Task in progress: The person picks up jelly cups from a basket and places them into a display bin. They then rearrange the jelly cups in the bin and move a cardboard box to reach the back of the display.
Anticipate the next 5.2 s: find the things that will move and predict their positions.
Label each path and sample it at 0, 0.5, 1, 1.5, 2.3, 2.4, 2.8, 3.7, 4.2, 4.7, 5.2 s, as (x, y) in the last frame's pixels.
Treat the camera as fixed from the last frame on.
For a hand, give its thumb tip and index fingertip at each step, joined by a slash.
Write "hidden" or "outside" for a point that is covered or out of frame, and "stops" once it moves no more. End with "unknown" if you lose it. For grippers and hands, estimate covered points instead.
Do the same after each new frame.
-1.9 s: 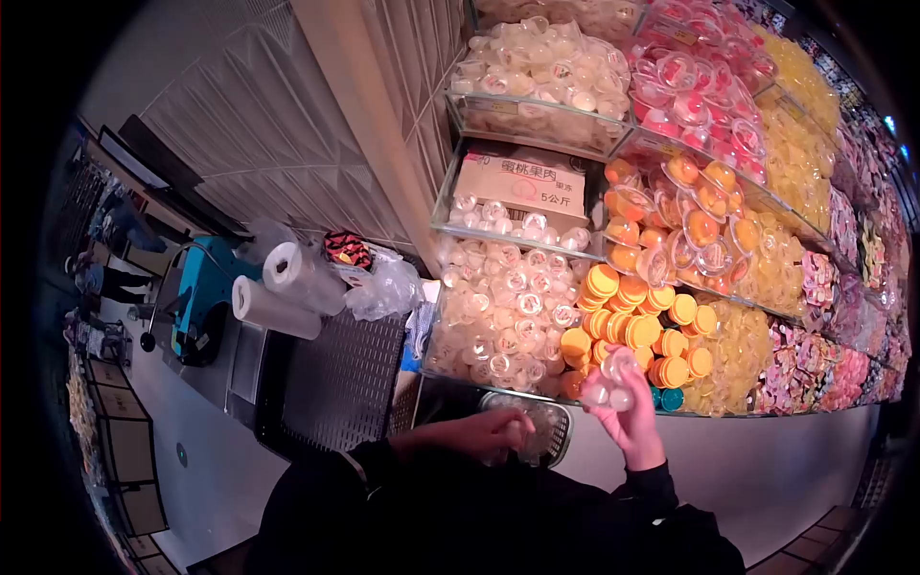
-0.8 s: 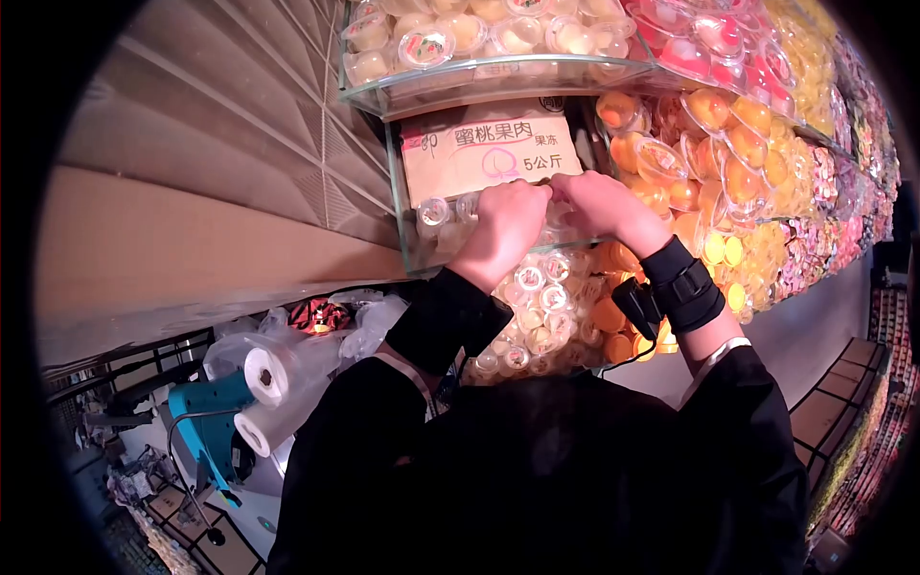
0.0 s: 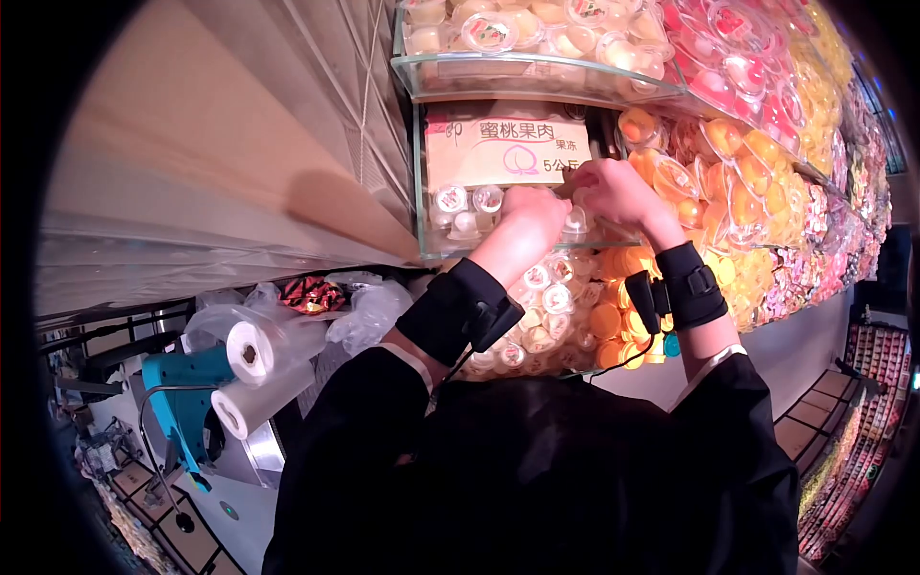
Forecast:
small clear jelly cup: hidden hidden hidden (528, 168) hidden hidden hidden (492, 183) (561, 187) (549, 200) (543, 205)
left hand: (551, 213)/(557, 210) (551, 214)/(554, 212) (552, 219)/(552, 214) (543, 172)/(538, 140) (472, 168)/(466, 148) (475, 173)/(468, 153) (476, 176)/(470, 155) (520, 205)/(493, 155) (508, 217)/(495, 210) (520, 216)/(506, 205) (513, 215)/(504, 205)
right hand: (585, 192)/(576, 175) (578, 185)/(587, 175) (584, 179)/(589, 177) (587, 198)/(595, 175) (588, 216)/(598, 205) (590, 213)/(600, 204) (595, 213)/(606, 206) (494, 194)/(502, 175) (553, 188)/(565, 180) (546, 207)/(559, 189) (546, 212)/(546, 189)

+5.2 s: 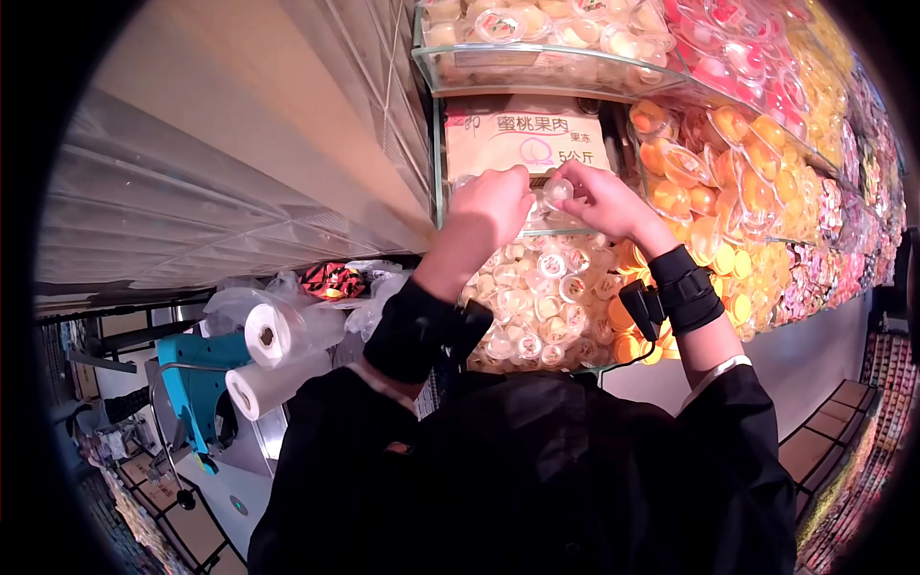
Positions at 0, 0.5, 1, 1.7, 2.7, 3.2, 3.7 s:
small clear jelly cup: (558, 193) (506, 197) (482, 202) hidden hidden hidden hidden
small clear jelly cup: hidden hidden hidden (473, 250) (516, 199) (514, 211) hidden
left hand: (529, 199)/(519, 191) (463, 324)/(472, 319) (455, 318)/(470, 311) (470, 230)/(479, 209) (513, 201)/(519, 185) (511, 206)/(509, 194) (516, 197)/(508, 190)
right hand: (561, 199)/(561, 178) (504, 211)/(506, 199) (486, 205)/(483, 195) (484, 191)/(481, 195) (539, 200)/(544, 195) (542, 215)/(532, 216) (674, 252)/(654, 228)

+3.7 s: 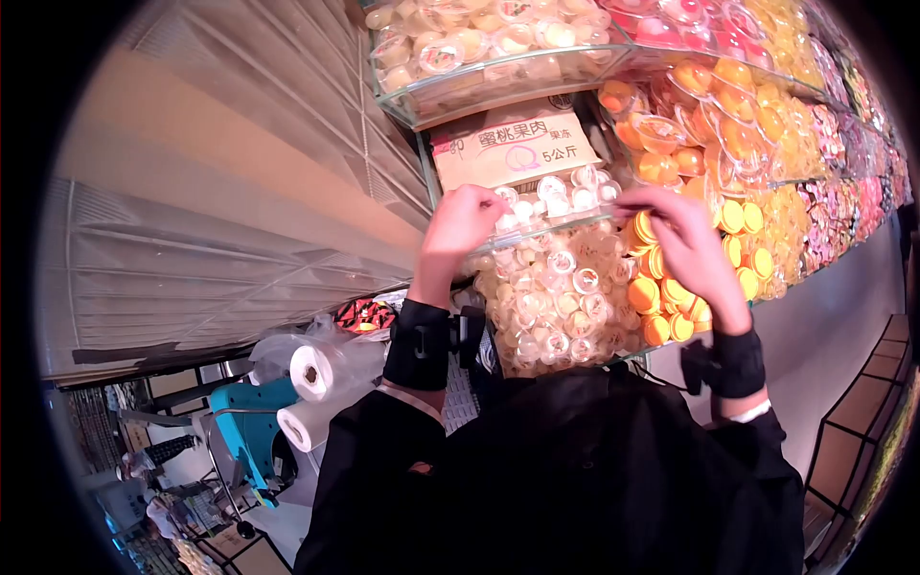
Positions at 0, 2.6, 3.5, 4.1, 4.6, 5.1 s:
handful of clear jelly cups: hidden hidden (636, 394) (546, 192) (553, 198) (556, 200)

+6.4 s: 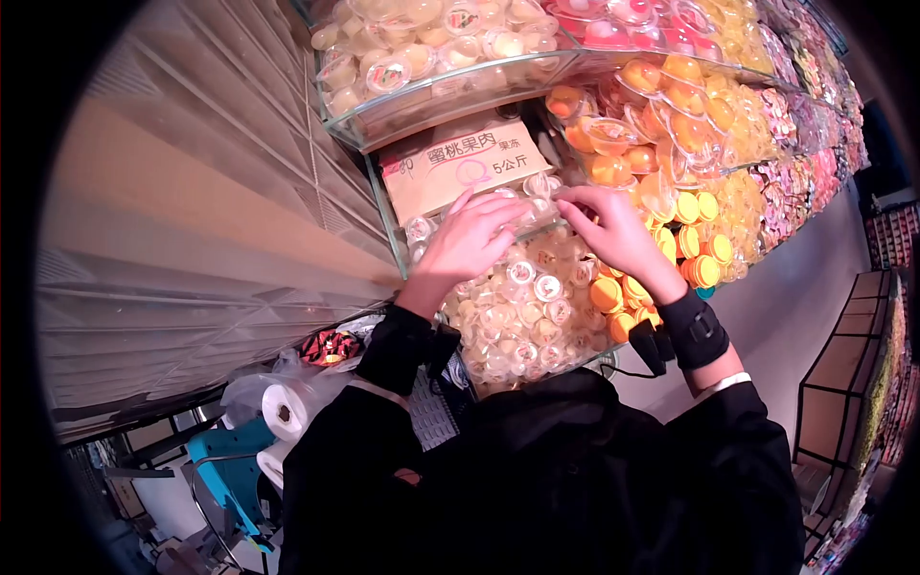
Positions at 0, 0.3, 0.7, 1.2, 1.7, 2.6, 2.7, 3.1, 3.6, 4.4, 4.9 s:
handful of clear jelly cups: hidden hidden hidden hidden hidden (576, 342) (580, 341) (645, 372) (715, 379) (515, 164) (520, 173)
left hand: (509, 226)/(525, 206) (521, 234)/(530, 218) (548, 213)/(533, 199) (442, 184)/(425, 158) (527, 206)/(504, 185) (520, 212)/(495, 198) (520, 212)/(495, 198) (539, 213)/(516, 204) (539, 209)/(528, 201) (534, 206)/(474, 149) (532, 211)/(502, 156)
right hand: (564, 210)/(564, 199) (729, 300)/(721, 290) (714, 377)/(708, 373) (582, 361)/(594, 349) (570, 346)/(580, 333) (570, 339)/(574, 333) (575, 340)/(578, 334) (651, 374)/(641, 363) (736, 370)/(709, 348) (499, 133)/(506, 136) (518, 130)/(526, 145)

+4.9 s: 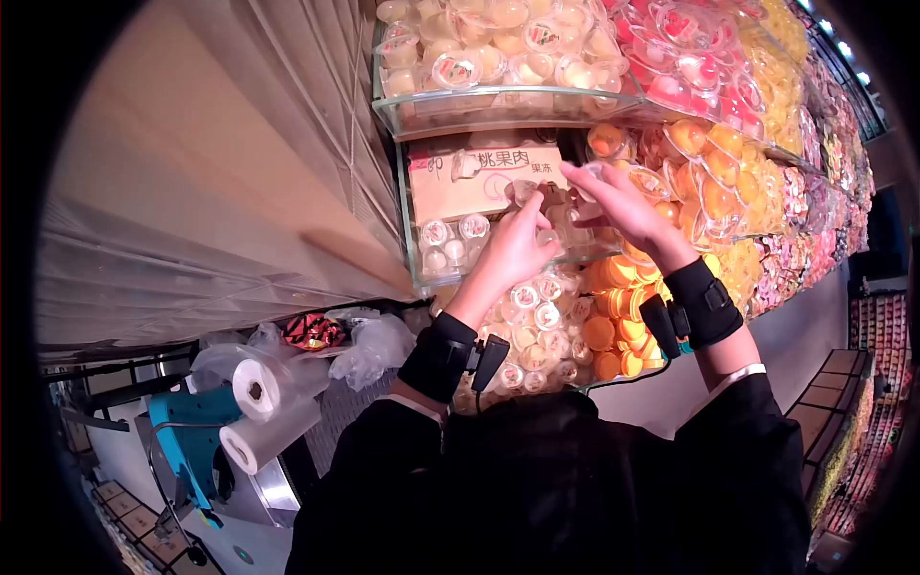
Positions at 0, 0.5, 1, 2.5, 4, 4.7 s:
handful of clear jelly cups: (553, 203) (559, 227) (558, 231) hidden hidden hidden
small clear jelly cup: hidden hidden hidden (577, 213) (497, 243) (455, 246)
left hand: (554, 241)/(538, 180) (553, 239)/(552, 204) (551, 239)/(551, 213) (556, 242)/(561, 236) (568, 246)/(574, 229) (588, 262)/(585, 227)
right hand: (569, 163)/(567, 177) (567, 235)/(573, 215) (569, 238)/(567, 219) (591, 220)/(580, 196) (504, 251)/(492, 231) (460, 252)/(449, 237)

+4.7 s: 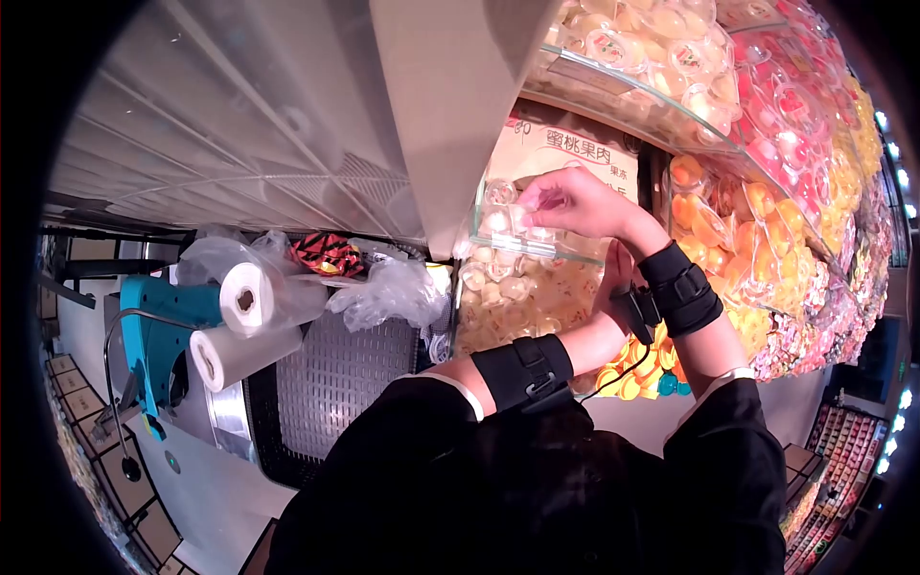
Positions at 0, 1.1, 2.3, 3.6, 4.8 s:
left hand: (633, 277)/(643, 243) (630, 269)/(628, 239) (633, 269)/(641, 238) (632, 287)/(636, 245) (696, 463)/(697, 455)
right hand: (531, 222)/(523, 203) (523, 219)/(516, 209) (528, 211)/(529, 199) (699, 216)/(690, 201) (727, 497)/(728, 489)

